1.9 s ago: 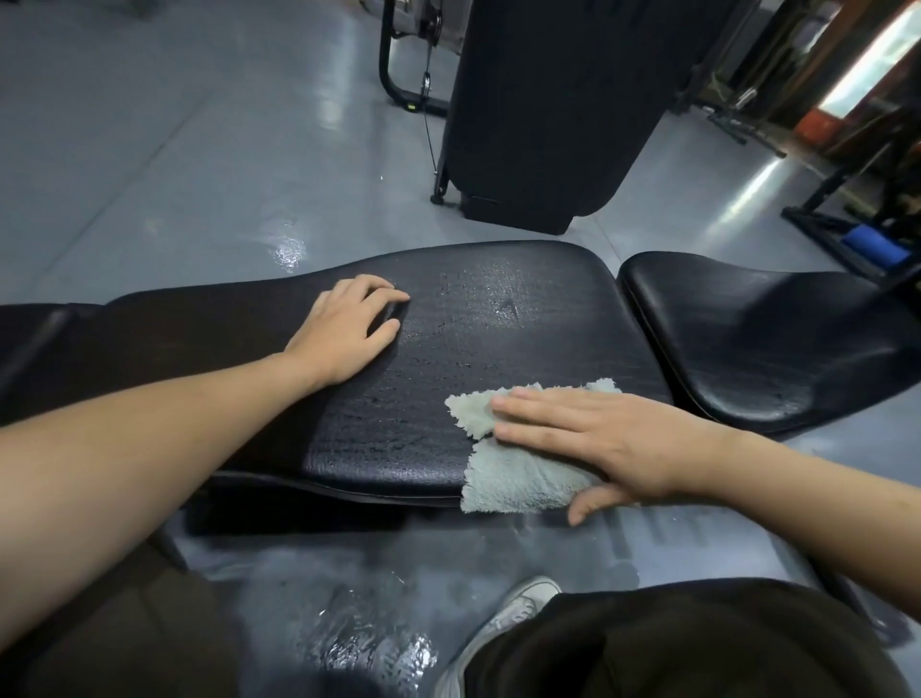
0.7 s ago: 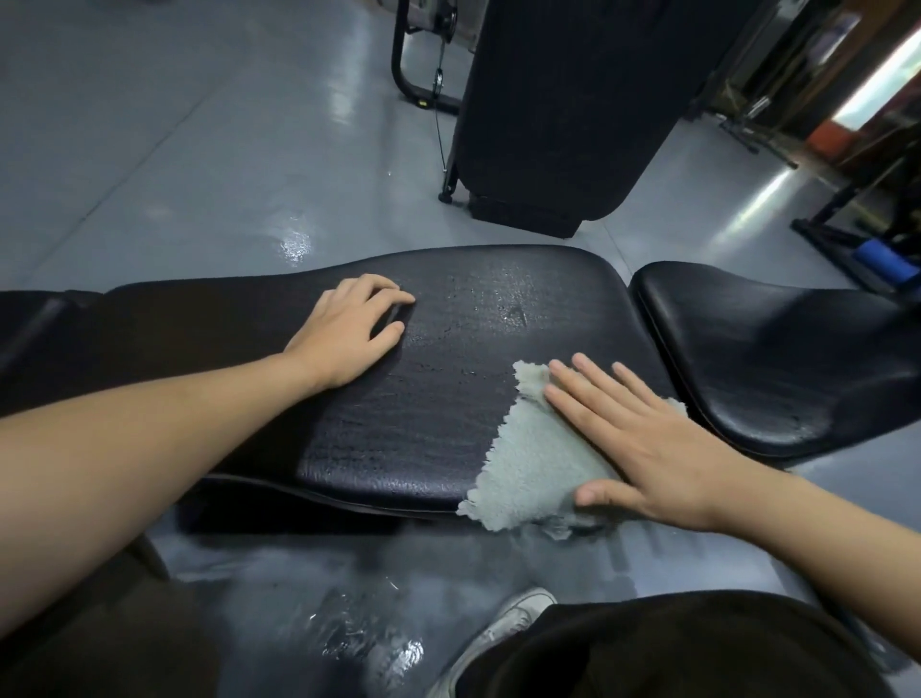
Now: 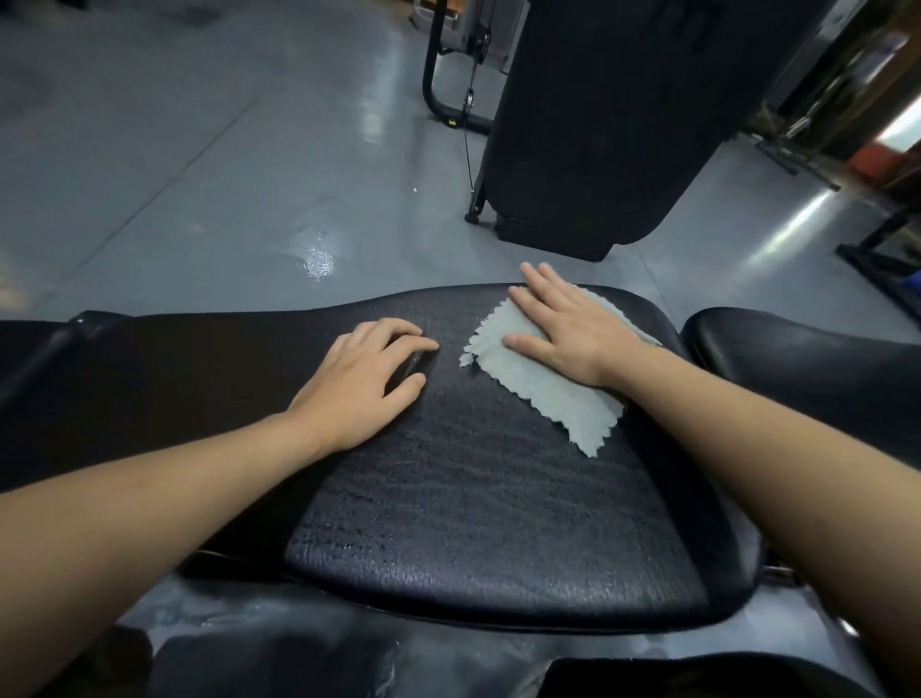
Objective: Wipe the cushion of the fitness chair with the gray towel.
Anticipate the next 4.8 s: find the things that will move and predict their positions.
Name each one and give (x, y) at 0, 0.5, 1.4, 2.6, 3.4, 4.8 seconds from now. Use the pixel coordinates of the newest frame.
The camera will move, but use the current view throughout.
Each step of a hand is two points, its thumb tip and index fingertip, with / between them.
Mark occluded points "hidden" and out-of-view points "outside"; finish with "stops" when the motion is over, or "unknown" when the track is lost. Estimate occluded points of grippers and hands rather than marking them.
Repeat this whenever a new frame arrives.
gray towel with zigzag edges: (561, 360) (644, 481) (573, 324) (599, 337) (423, 426) (269, 487)
left hand: (419, 374)/(434, 344) (417, 375)/(433, 346) (417, 375)/(432, 346) (289, 411)/(312, 370) (271, 424)/(297, 373) (158, 440)/(178, 392)
right hand: (506, 336)/(514, 283) (593, 482)/(576, 412) (517, 299)/(536, 284) (557, 313)/(568, 283) (345, 440)/(348, 363) (185, 547)/(198, 434)

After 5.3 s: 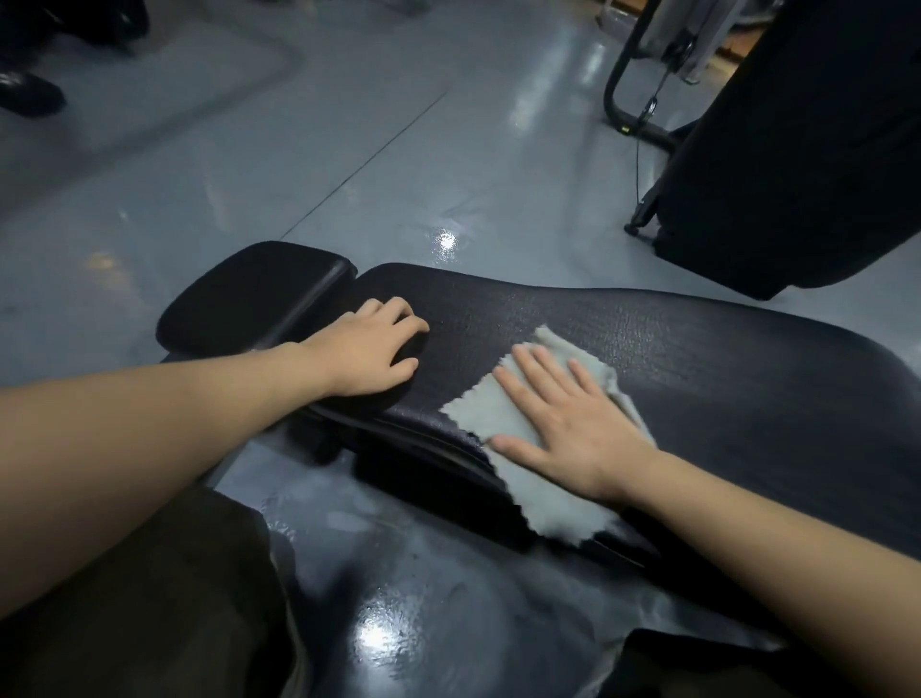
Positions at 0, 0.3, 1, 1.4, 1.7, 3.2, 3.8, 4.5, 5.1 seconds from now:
gray towel with zigzag edges: (554, 432) (599, 433) (545, 316) (575, 377) (545, 423) (500, 323) (447, 300) (468, 389) (360, 330)
left hand: (417, 359)/(424, 326) (424, 358)/(428, 328) (430, 351)/(440, 319) (418, 359)/(432, 323) (395, 369)/(414, 330) (362, 362)/(380, 329) (365, 364)/(380, 329) (336, 361)/(349, 316) (285, 346)/(291, 309)
right hand: (498, 438)/(503, 360) (526, 432)/(537, 356) (496, 297)/(509, 280) (517, 385)/(523, 323) (468, 435)/(480, 366) (435, 312)/(463, 271) (403, 286)/(429, 262) (394, 423)/(406, 351) (293, 327)/(314, 315)

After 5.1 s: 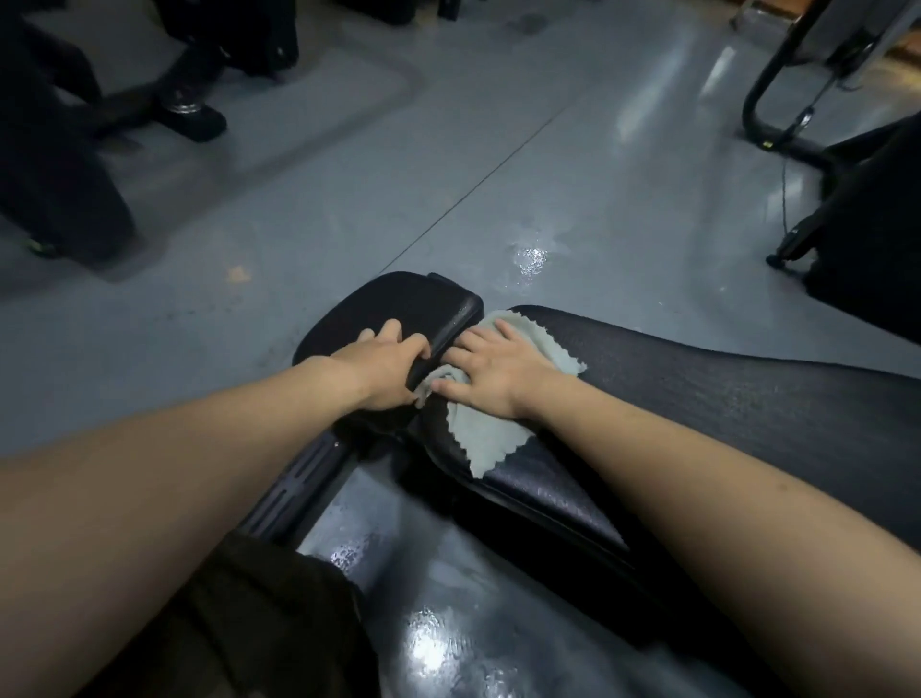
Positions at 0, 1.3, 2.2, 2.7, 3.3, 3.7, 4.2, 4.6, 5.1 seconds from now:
gray towel with zigzag edges: (498, 386) (650, 486) (540, 445) (592, 496) (531, 471) (407, 397) (393, 378) (383, 366) (422, 319)
left hand: (418, 395)/(425, 353) (403, 381)/(425, 353) (435, 357)/(454, 344) (553, 421)/(560, 385) (439, 393)/(425, 380) (326, 343)/(317, 336) (386, 341)/(382, 320) (418, 400)/(421, 335) (463, 335)/(480, 291)
right hand: (433, 380)/(445, 360) (597, 487)/(566, 410) (482, 485)/(461, 405) (644, 460)/(647, 407) (555, 411)/(579, 412) (449, 348)/(460, 347) (441, 345)/(455, 318) (498, 390)/(516, 342) (489, 382)/(506, 329)

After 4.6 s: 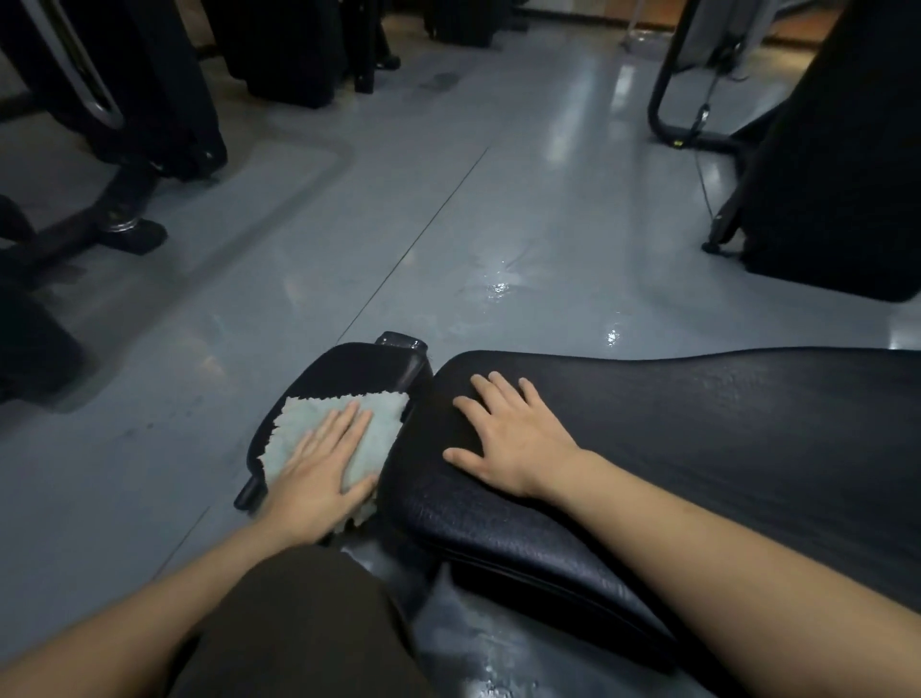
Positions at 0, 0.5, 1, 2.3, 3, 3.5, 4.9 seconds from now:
gray towel with zigzag edges: (331, 448) (368, 387) (366, 365) (372, 380) (340, 442) (365, 378) (351, 395)
left hand: (372, 474)/(367, 406) (413, 394)/(421, 347) (406, 343)/(397, 347) (422, 376)/(431, 346) (379, 450)/(381, 403) (408, 363)/(404, 340) (398, 388)/(397, 355)

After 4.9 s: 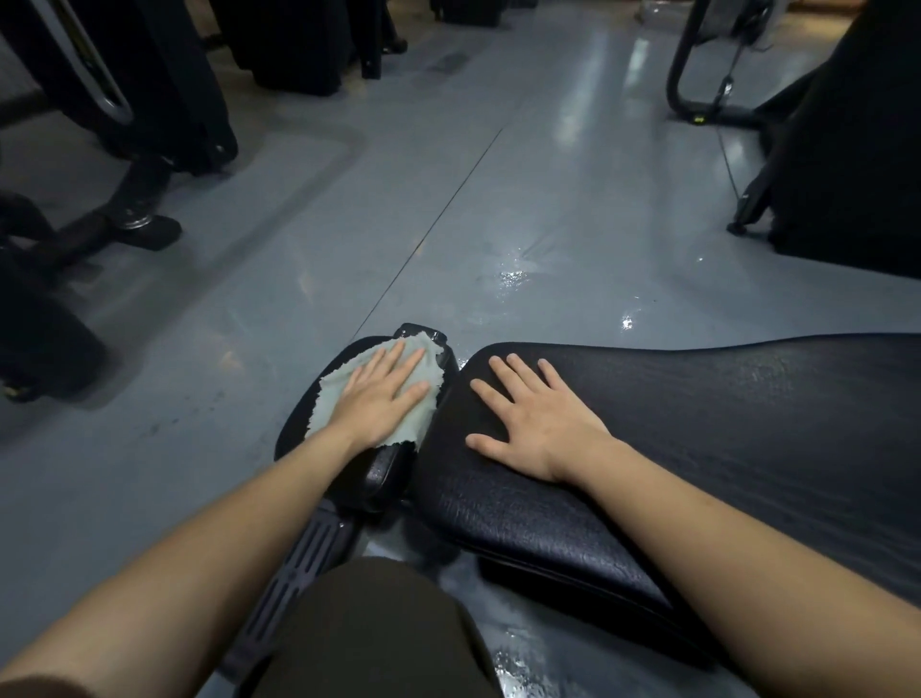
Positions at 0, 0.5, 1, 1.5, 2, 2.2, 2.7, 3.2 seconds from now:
gray towel with zigzag edges: (377, 390) (375, 402) (374, 411) (423, 324) hidden hidden hidden hidden
left hand: (425, 382)/(422, 348) (332, 382)/(330, 373) (333, 413)/(331, 413) (331, 287)/(322, 295) unknown
right hand: (470, 434)/(476, 374) (417, 351)/(428, 349) (436, 374)/(423, 379) (525, 292)/(528, 295) unknown

